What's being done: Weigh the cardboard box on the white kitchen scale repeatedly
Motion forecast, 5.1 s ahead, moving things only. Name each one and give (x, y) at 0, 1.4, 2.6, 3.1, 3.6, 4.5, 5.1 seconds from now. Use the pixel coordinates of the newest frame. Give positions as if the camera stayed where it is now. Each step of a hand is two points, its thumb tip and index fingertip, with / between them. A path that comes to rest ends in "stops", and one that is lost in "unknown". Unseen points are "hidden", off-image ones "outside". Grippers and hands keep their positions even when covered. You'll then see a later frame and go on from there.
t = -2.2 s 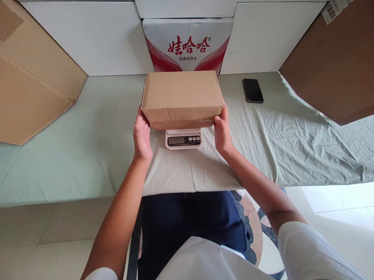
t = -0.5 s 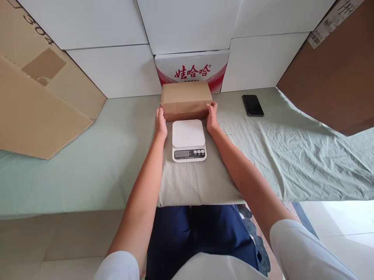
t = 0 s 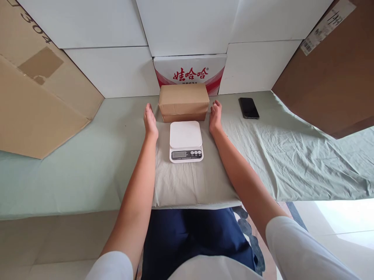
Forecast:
small brown cardboard box: (183, 102) (184, 102) (185, 102) (185, 102) (184, 96) (184, 120) (185, 119)
left hand: (145, 107)/(148, 103) (157, 110)/(163, 106) (160, 112)/(166, 108) unknown
right hand: (215, 104)/(214, 100) (209, 107)/(207, 102) (207, 106)/(205, 100) (205, 107)/(202, 99) (208, 102)/(206, 92) (211, 134)/(210, 117) (212, 133)/(211, 116)

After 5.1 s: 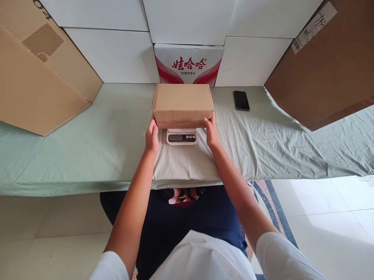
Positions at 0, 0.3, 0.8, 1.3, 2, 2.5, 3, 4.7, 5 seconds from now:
small brown cardboard box: (183, 105) (183, 105) (183, 105) (183, 105) (183, 104) (180, 78) (183, 89) stops
left hand: (154, 124)/(159, 114) (154, 124)/(158, 113) (151, 125)/(154, 112) (151, 124)/(153, 110) (155, 127)/(158, 113) (154, 89)/(159, 88) (159, 97)/(164, 96) (156, 96)/(162, 94) (158, 98)/(164, 95)

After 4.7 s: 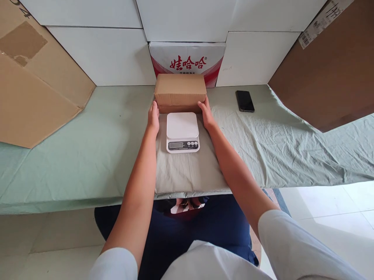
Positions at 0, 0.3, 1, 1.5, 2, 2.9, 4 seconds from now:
small brown cardboard box: (180, 93) (180, 92) (182, 100) (181, 108) stops
left hand: (153, 100)/(159, 96) (156, 102)/(162, 98) (152, 128)/(155, 111) (152, 133)/(151, 117) (152, 134)/(152, 118) (157, 134)/(156, 117) (147, 134)/(142, 116)
right hand: (199, 101)/(199, 91) (199, 102)/(200, 90) (205, 123)/(209, 101) (204, 128)/(205, 108) (206, 125)/(206, 110) (206, 126)/(208, 112) (216, 122)/(224, 107)

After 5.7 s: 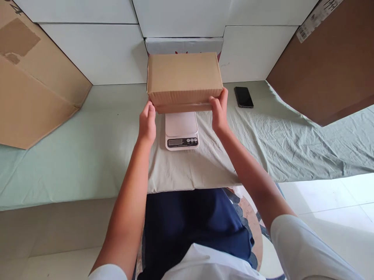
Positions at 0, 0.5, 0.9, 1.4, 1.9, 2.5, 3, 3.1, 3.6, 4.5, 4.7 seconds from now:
small brown cardboard box: (185, 82) (181, 86) (179, 89) (180, 89) (176, 75) (178, 105) stops

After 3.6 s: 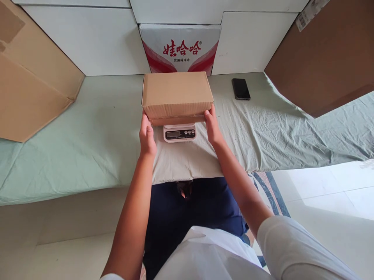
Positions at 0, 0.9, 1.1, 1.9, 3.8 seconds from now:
small brown cardboard box: (178, 97) (177, 98) (177, 98) (176, 77) (176, 82)
left hand: (148, 127)/(146, 107) (140, 126)/(142, 106) (146, 126)/(148, 108) (141, 86)/(152, 82) (143, 114)/(150, 99)
right hand: (206, 110)/(205, 95) (212, 108)/(210, 95) (207, 111)/(203, 97) (197, 84)/(200, 71) (206, 100)/(205, 82)

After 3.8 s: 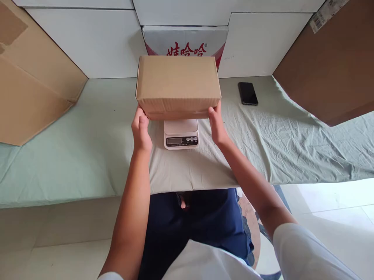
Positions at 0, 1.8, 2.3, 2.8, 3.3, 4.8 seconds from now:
small brown cardboard box: (178, 86) (177, 76) (179, 85) (179, 85) (179, 85) (180, 103)
left hand: (141, 122)/(150, 104) (147, 85)/(153, 86) (154, 92)/(159, 93) (141, 89)/(149, 86) (151, 92)/(159, 93) (146, 129)/(154, 116)
right hand: (211, 107)/(210, 87) (200, 81)/(197, 72) (202, 88)/(206, 80) (207, 87)/(206, 80) (198, 91)/(196, 88) (206, 121)/(209, 99)

